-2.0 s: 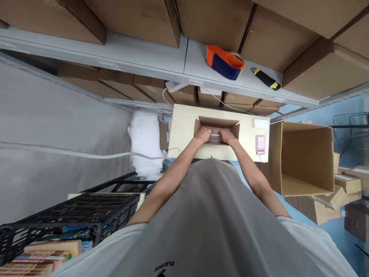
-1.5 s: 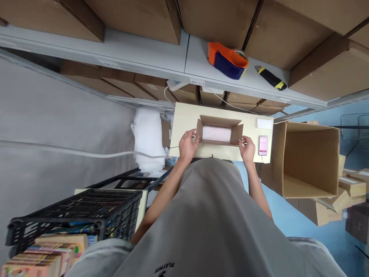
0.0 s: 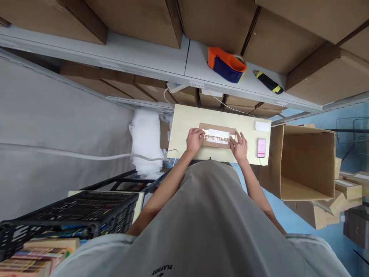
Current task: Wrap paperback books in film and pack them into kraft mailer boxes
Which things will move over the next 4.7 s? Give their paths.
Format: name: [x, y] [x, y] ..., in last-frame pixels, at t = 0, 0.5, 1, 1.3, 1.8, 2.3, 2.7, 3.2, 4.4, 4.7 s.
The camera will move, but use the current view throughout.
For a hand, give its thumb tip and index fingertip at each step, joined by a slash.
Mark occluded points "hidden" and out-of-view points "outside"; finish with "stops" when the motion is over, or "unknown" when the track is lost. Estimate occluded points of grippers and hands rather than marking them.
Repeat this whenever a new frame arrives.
orange and blue tape dispenser: [227, 65] [227, 65] [227, 65] [227, 65] [227, 65] [227, 65] [227, 65] [218, 66] [206, 138] [211, 142]
left hand: [202, 134]/[207, 134] [200, 134]/[205, 129] [201, 135]/[206, 128] [201, 134]/[205, 129] [201, 133]/[205, 129] [201, 134]/[205, 130] [213, 105]/[218, 101] [211, 106]/[214, 100] [192, 126]/[192, 128] [199, 130]/[198, 133]
right hand: [231, 141]/[230, 138] [231, 143]/[228, 138] [232, 144]/[229, 137] [230, 143]/[230, 137] [231, 142]/[230, 138] [230, 141]/[228, 138] [230, 91]/[233, 78] [220, 77]/[224, 73] [208, 149]/[210, 141] [213, 152]/[215, 146]

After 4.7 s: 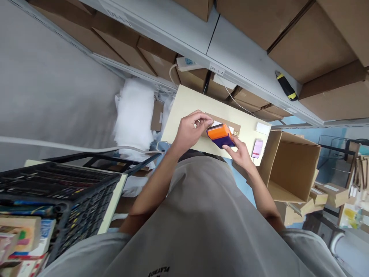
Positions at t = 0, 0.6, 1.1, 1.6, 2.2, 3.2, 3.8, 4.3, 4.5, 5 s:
orange and blue tape dispenser: [221, 135] [217, 141] [226, 133] [222, 130] [225, 131] [263, 148] [247, 144] [252, 125] [260, 88] [252, 57]
left hand: [215, 121]/[211, 123] [207, 129]/[206, 130] [200, 121]/[198, 123] [198, 123]/[198, 124] [204, 123]/[200, 124] [207, 127]/[204, 126] [205, 127]/[201, 127] [203, 122]/[199, 118] [237, 103]/[239, 93] [238, 100]/[243, 89]
right hand: [222, 146]/[222, 140] [220, 149]/[223, 147] [228, 138]/[231, 141] [223, 133]/[228, 135] [223, 135]/[228, 136] [264, 150]/[267, 151] [246, 147]/[247, 148] [250, 130]/[249, 128] [259, 102]/[262, 92] [253, 72]/[255, 62]

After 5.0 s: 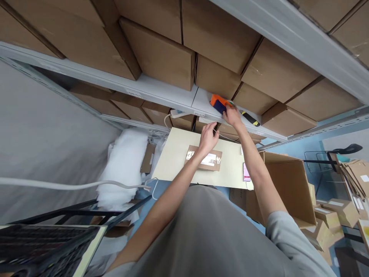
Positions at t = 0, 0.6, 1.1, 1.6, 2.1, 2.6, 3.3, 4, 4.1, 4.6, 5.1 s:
small kraft mailer box: [204, 158] [205, 159] [205, 158] [204, 157] [204, 159] [202, 148] [195, 151] stops
orange and blue tape dispenser: [220, 104] [222, 106] [222, 106] [222, 106] [222, 106] [222, 106] [222, 106] [222, 99] [227, 110] [225, 170] [237, 181]
left hand: [216, 131]/[218, 123] [194, 160]/[187, 154] [193, 155]/[190, 153] [205, 153]/[190, 145] [189, 155]/[188, 152] [182, 150]/[184, 146] [175, 155]/[178, 149] [206, 162]/[208, 161] [207, 168]/[209, 166] [225, 182]/[222, 180] [233, 187]/[227, 174]
right hand: [224, 112]/[224, 106] [214, 159]/[222, 156] [220, 160]/[222, 156] [209, 154]/[222, 151] [221, 159]/[222, 160] [217, 159]/[217, 159] [221, 157]/[223, 153] [224, 107]/[226, 105] [228, 121]/[227, 117] [227, 179]/[222, 176] [235, 189]/[232, 186]

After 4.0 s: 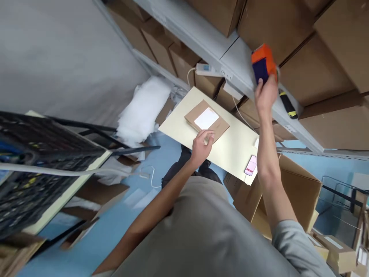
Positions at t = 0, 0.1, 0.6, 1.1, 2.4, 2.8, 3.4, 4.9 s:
orange and blue tape dispenser: [264, 65] [263, 81] [229, 154] [237, 172] [231, 160] [227, 153] [227, 154] [240, 139]
left hand: [212, 136]/[215, 136] [211, 143]/[213, 141] [224, 166]/[222, 163] [231, 177]/[230, 158] [199, 146]/[199, 147] [199, 135]/[200, 137] [202, 133]/[198, 130] [205, 131]/[198, 124]
right hand: [261, 78]/[264, 77] [258, 97]/[260, 92] [227, 164]/[223, 159] [232, 180]/[230, 174] [230, 165]/[233, 167] [226, 158]/[228, 156] [226, 159]/[228, 158] [238, 141]/[240, 140]

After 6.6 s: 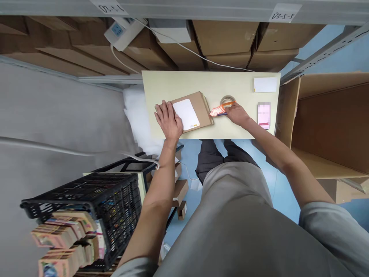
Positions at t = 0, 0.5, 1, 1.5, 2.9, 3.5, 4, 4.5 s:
small kraft mailer box: [187, 114] [174, 113] [177, 113] [177, 110] [171, 110] [175, 109] [177, 109] [188, 104]
orange and blue tape dispenser: hidden [209, 128] [229, 108] [219, 99] outside stops
left hand: [181, 114]/[171, 101] [206, 122]/[204, 116] [208, 127]/[205, 118] [203, 125]/[206, 118] [185, 120]/[188, 109] [197, 136]/[199, 120] [186, 95]/[183, 87] [160, 91]/[166, 98]

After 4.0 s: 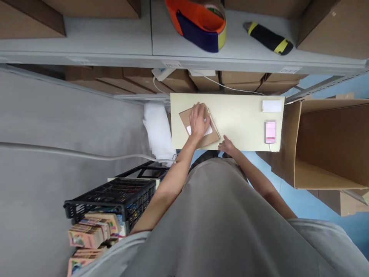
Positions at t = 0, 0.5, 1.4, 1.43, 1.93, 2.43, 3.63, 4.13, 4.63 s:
small kraft mailer box: [200, 125] [211, 122] [214, 130] [213, 131] [217, 123] [218, 125] [213, 124] stops
left hand: [209, 115]/[206, 108] [191, 113]/[192, 116] [199, 125]/[201, 129] [197, 125]/[200, 130] [200, 135]/[201, 126] [203, 139]/[201, 126] [257, 112]/[257, 109] [259, 109]/[257, 108] [258, 107]/[257, 107]
right hand: [224, 133]/[219, 138] [233, 127]/[230, 125] [231, 126]/[235, 122] [232, 126]/[235, 122] [233, 136]/[235, 131] [232, 142]/[234, 132] [273, 111]/[271, 109] [274, 107]/[273, 110] [278, 105]/[275, 107]

